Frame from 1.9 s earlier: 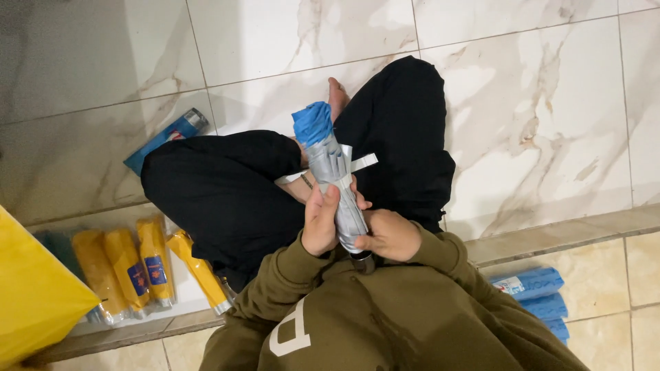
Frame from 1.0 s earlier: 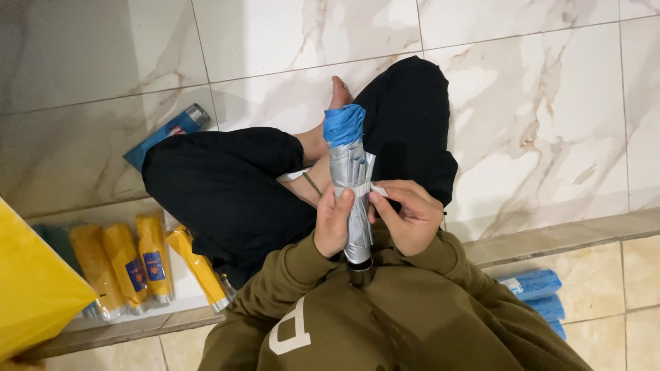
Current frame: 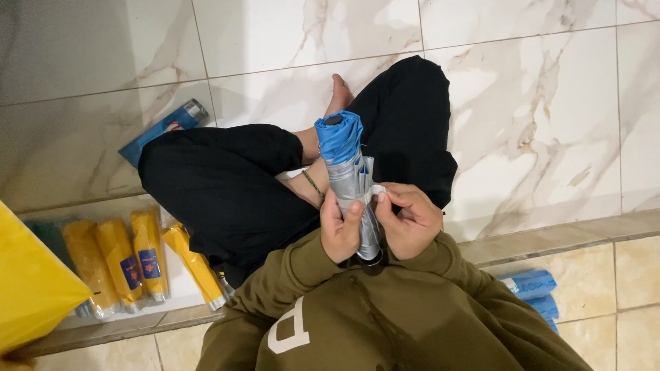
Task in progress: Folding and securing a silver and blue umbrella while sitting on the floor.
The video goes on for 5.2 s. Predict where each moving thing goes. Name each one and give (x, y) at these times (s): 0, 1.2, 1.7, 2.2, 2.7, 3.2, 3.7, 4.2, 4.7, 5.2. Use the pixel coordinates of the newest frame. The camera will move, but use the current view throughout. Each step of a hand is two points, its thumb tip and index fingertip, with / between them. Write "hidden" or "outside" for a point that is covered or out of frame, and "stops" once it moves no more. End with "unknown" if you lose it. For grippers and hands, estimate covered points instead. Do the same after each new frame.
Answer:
silver and blue folding umbrella: (352, 187) (350, 186) (348, 185) (335, 176) (323, 154) (330, 146) (329, 123) (343, 124) (343, 126) (372, 130)
left hand: (355, 201)/(354, 175) (355, 200)/(351, 175) (352, 200)/(352, 180) (338, 186)/(338, 166) (342, 167)/(332, 142) (360, 164)/(351, 134) (374, 134)/(326, 102) (385, 193)/(357, 136) (378, 182)/(335, 127) (396, 218)/(350, 142)
right hand: (378, 194)/(386, 196) (373, 192)/(381, 199) (367, 200)/(368, 199) (354, 202)/(353, 182) (326, 235)/(348, 197) (339, 229)/(356, 196) (353, 200)/(365, 197) (360, 223)/(376, 175) (367, 231)/(369, 198) (412, 204)/(372, 199)

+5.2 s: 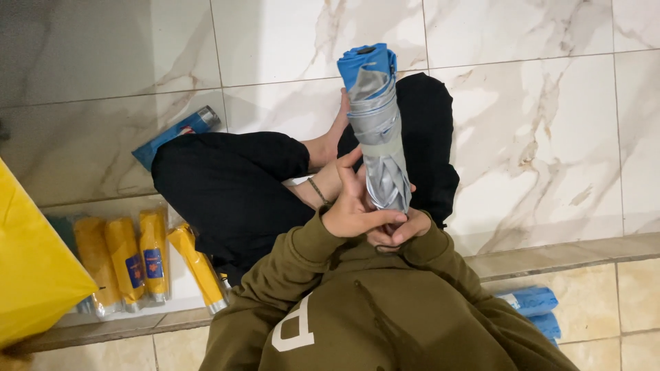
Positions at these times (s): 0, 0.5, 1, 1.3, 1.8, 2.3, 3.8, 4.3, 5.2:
silver and blue folding umbrella: (379, 136) (382, 145) (361, 155) (357, 156) (364, 156) (366, 154) (363, 155) (361, 157) (350, 159)
left hand: (400, 220)/(359, 145) (378, 202)/(359, 151) (356, 164)/(327, 145) (345, 155)/(324, 146) (335, 150)/(338, 154) (347, 151)/(343, 148) (339, 147)/(335, 155) (349, 144)/(359, 128) (361, 165)/(341, 126)
right hand: (416, 209)/(378, 203) (411, 182)/(374, 213) (384, 205)/(373, 227) (366, 213)/(371, 237) (362, 226)/(372, 240) (371, 202)/(372, 240) (365, 222)/(369, 243) (396, 188)/(351, 226) (392, 195)/(355, 215)

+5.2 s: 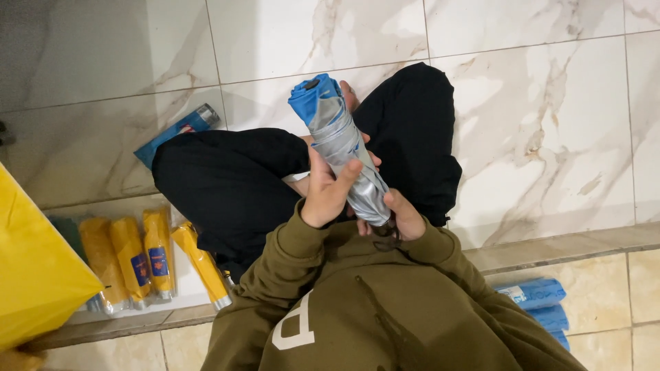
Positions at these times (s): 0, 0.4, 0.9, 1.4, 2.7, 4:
silver and blue folding umbrella: (345, 155) (346, 152) (361, 153) (352, 154) (345, 166) (365, 179)
left hand: (356, 161)/(334, 121) (358, 156)/(329, 118) (374, 166)/(335, 123) (356, 146)/(347, 128) (365, 154)/(349, 136) (336, 157)/(327, 134)
right hand: (389, 190)/(354, 211) (358, 211)/(356, 209) (381, 194)/(364, 208) (348, 221)/(351, 222) (361, 202)/(351, 173) (356, 218)/(357, 221)

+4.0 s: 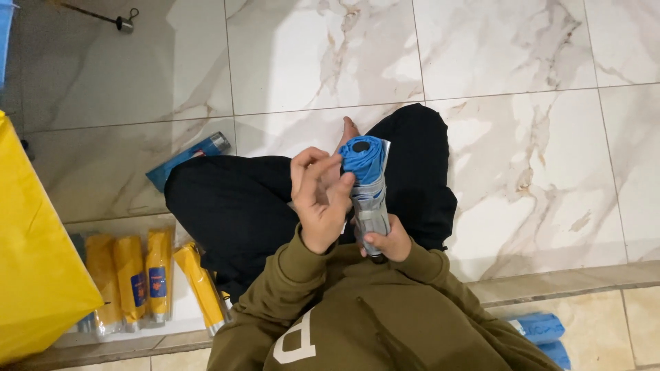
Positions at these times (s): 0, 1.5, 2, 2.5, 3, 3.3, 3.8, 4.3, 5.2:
silver and blue folding umbrella: (369, 198) (366, 195) (370, 196) (367, 195) (368, 197) (370, 194) (362, 192) (376, 186) (381, 179)
left hand: (346, 174)/(339, 154) (348, 166)/(344, 160) (348, 173)/(345, 179) (344, 171)/(343, 170) (340, 163)/(342, 170) (345, 160)/(349, 160) (346, 155)/(351, 117) (352, 153)/(351, 137) (359, 158)/(361, 156)
right hand: (359, 236)/(360, 240) (358, 233)/(362, 237) (359, 228)/(370, 228) (358, 229)/(368, 230) (359, 232)/(367, 234) (361, 228)/(368, 228) (394, 231)/(373, 202) (370, 228)/(362, 225) (371, 216)/(378, 201)

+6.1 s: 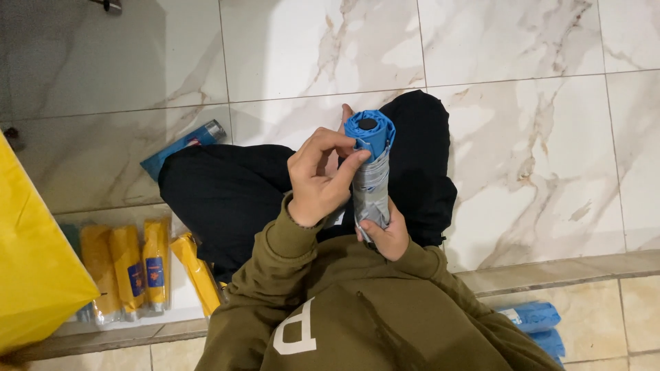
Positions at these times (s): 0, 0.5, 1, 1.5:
left hand: (367, 149)/(354, 140) (362, 149)/(351, 136) (385, 165)/(353, 146) (361, 163)/(349, 122)
right hand: (360, 219)/(360, 205) (360, 221)/(359, 207) (364, 214)/(366, 197) (399, 214)/(346, 209)

